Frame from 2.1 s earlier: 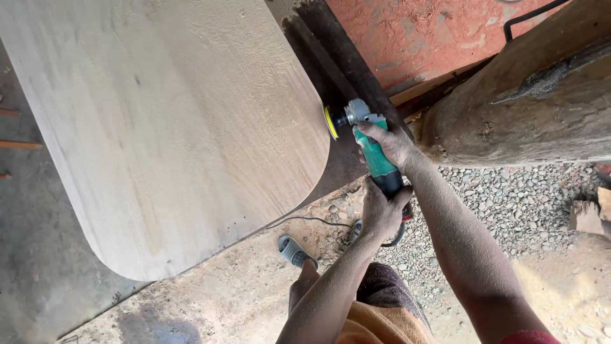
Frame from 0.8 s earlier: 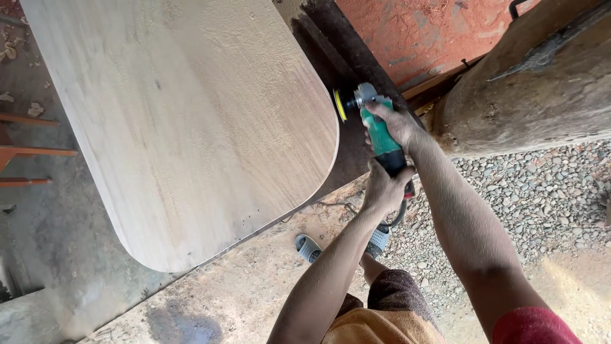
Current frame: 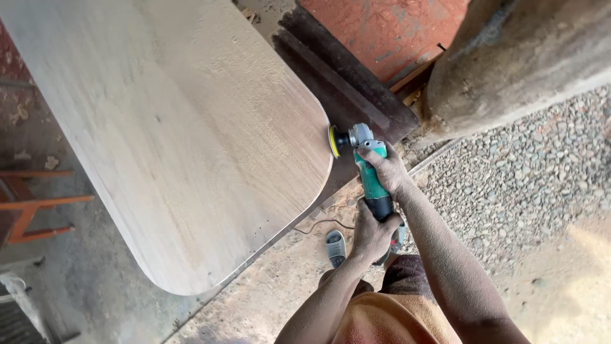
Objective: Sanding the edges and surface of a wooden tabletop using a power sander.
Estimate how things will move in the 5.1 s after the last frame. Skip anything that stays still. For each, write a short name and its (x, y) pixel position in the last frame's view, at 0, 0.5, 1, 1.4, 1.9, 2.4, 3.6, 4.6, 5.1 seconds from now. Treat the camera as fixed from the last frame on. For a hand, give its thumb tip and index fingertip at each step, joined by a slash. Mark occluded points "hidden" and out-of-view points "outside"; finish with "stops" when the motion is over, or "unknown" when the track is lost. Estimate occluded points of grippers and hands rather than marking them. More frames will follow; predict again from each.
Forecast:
green power sander with yellow disc: (371, 175) (343, 233) (350, 225) (333, 248) (333, 242) (313, 255) (321, 251) (292, 276) (380, 197)
left hand: (398, 218)/(379, 205) (348, 280)/(337, 257) (357, 278)/(346, 254) (332, 293)/(324, 265) (326, 288)/(322, 259) (300, 296)/(299, 266) (306, 295)/(307, 264) (287, 322)/(284, 289) (400, 244)/(396, 228)
right hand: (361, 151)/(369, 145) (342, 215)/(355, 205) (348, 208)/(360, 200) (328, 234)/(347, 223) (329, 230)/(348, 220) (312, 249)/(332, 239) (319, 245)/(338, 236) (287, 268)/(312, 259) (374, 171)/(381, 166)

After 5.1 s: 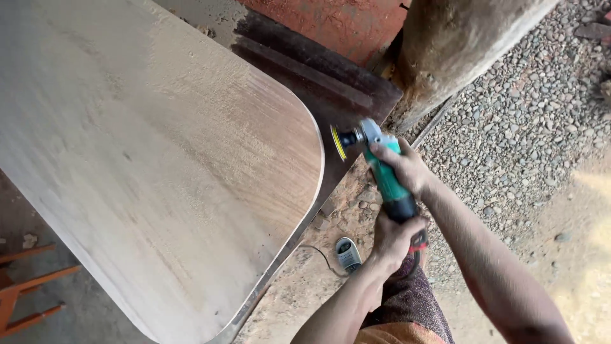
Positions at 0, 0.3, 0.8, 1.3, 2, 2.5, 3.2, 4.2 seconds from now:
green power sander with yellow disc: (388, 175) (368, 108) (371, 115) (376, 173) (354, 259) (381, 137) (352, 84) (374, 189)
left hand: (425, 221)/(414, 206) (414, 130)/(404, 127) (415, 140)/(399, 134) (412, 210)/(400, 195) (379, 312)/(370, 292) (420, 171)/(411, 164) (394, 90)/(378, 92) (406, 231)/(398, 218)
right hand: (374, 146)/(379, 143) (343, 83)/(343, 93) (344, 95)/(345, 100) (361, 151)/(363, 139) (344, 250)/(354, 228) (365, 112)/(376, 108) (320, 64)/(324, 63) (359, 171)/(367, 152)

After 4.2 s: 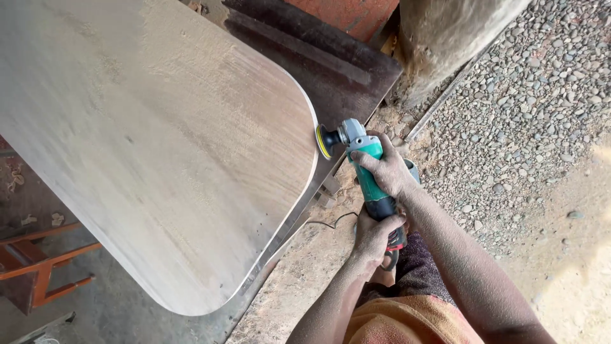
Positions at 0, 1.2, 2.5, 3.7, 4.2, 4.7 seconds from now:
green power sander with yellow disc: (369, 175) (327, 240) (418, 232) hidden hidden outside
rounded wooden tabletop: (153, 129) (153, 129) (139, 145) (115, 142) (122, 147) (144, 155)
left hand: (401, 216)/(394, 204) (326, 295)/(315, 266) (215, 287)/(248, 268) (211, 275)/(235, 257) (204, 277)/(229, 257) (203, 291)/(220, 280)
right hand: (354, 158)/(363, 137) (320, 234)/(341, 215) (453, 227)/(429, 224) unknown

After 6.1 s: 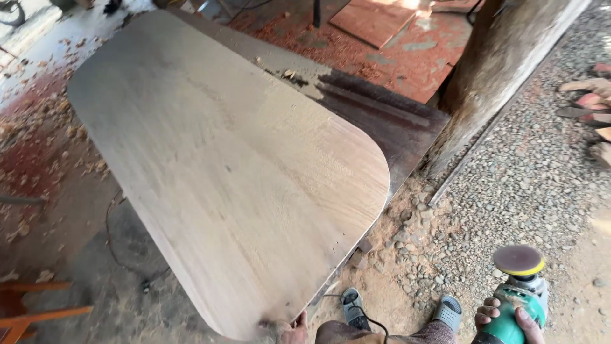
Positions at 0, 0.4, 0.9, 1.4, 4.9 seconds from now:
green power sander with yellow disc: (514, 308) (597, 280) outside outside (211, 57)
rounded wooden tabletop: (229, 167) (245, 125) (286, 80) (254, 142) (254, 142)
black power cord: (363, 313) (363, 313) (363, 313) (363, 313) (116, 97)
left hand: (270, 317)/(288, 308) (333, 267)/(346, 259) (358, 194)/(373, 198) outside outside
right hand: (524, 315)/(504, 294) (600, 287)/(567, 278) outside outside (207, 55)/(211, 58)

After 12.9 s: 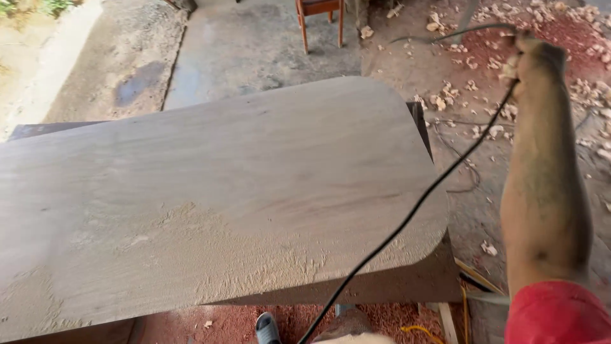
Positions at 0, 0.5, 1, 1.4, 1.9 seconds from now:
green power sander with yellow disc: hidden hidden hidden outside (404, 325)
black power cord: (420, 203) outside (451, 317) stops
right hand: (522, 33)/(508, 45) outside outside outside outside

